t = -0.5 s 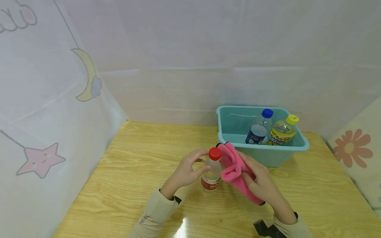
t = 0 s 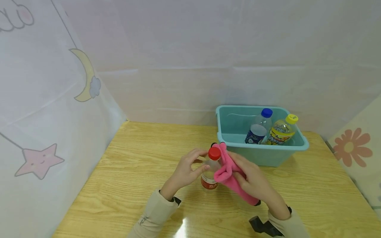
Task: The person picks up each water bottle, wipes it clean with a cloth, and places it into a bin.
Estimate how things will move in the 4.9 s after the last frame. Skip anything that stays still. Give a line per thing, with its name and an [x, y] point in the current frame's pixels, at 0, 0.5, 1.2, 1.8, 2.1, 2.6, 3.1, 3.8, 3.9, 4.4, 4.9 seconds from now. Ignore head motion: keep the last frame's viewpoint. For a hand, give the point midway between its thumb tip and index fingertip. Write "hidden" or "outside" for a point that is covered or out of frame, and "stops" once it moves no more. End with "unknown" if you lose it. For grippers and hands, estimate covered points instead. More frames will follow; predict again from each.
pink cloth with black trim: [234, 175] [232, 177] [230, 181] [229, 188] [229, 193] [230, 195] [234, 194] [243, 186] [243, 184] [239, 171] [233, 171]
right hand: [233, 162] [231, 163] [231, 166] [230, 170] [228, 175] [228, 178] [233, 178] [245, 174] [246, 172] [243, 161] [234, 160]

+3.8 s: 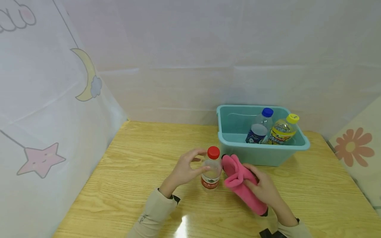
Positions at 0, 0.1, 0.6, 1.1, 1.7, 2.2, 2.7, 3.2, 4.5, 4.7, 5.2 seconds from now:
pink cloth with black trim: [243, 185] [243, 183] [239, 170] [234, 171] [231, 174] [230, 178] [229, 184] [229, 191] [265, 197] [261, 201] [261, 205]
right hand: [246, 173] [247, 172] [244, 161] [235, 160] [232, 162] [232, 165] [230, 172] [229, 176] [265, 187] [260, 191] [254, 196]

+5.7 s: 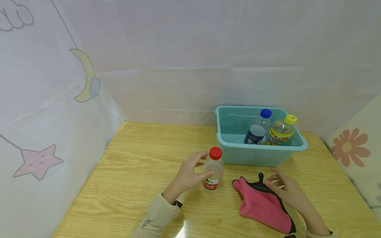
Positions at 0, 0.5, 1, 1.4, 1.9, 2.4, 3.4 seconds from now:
clear water bottle with red cap: [213, 170] [213, 170] [213, 170] [214, 165] [217, 147] [224, 129] hidden
left hand: [216, 164] [216, 164] [216, 165] [216, 159] [216, 142] [222, 119] unknown
right hand: [271, 176] [301, 157] [304, 147] stops

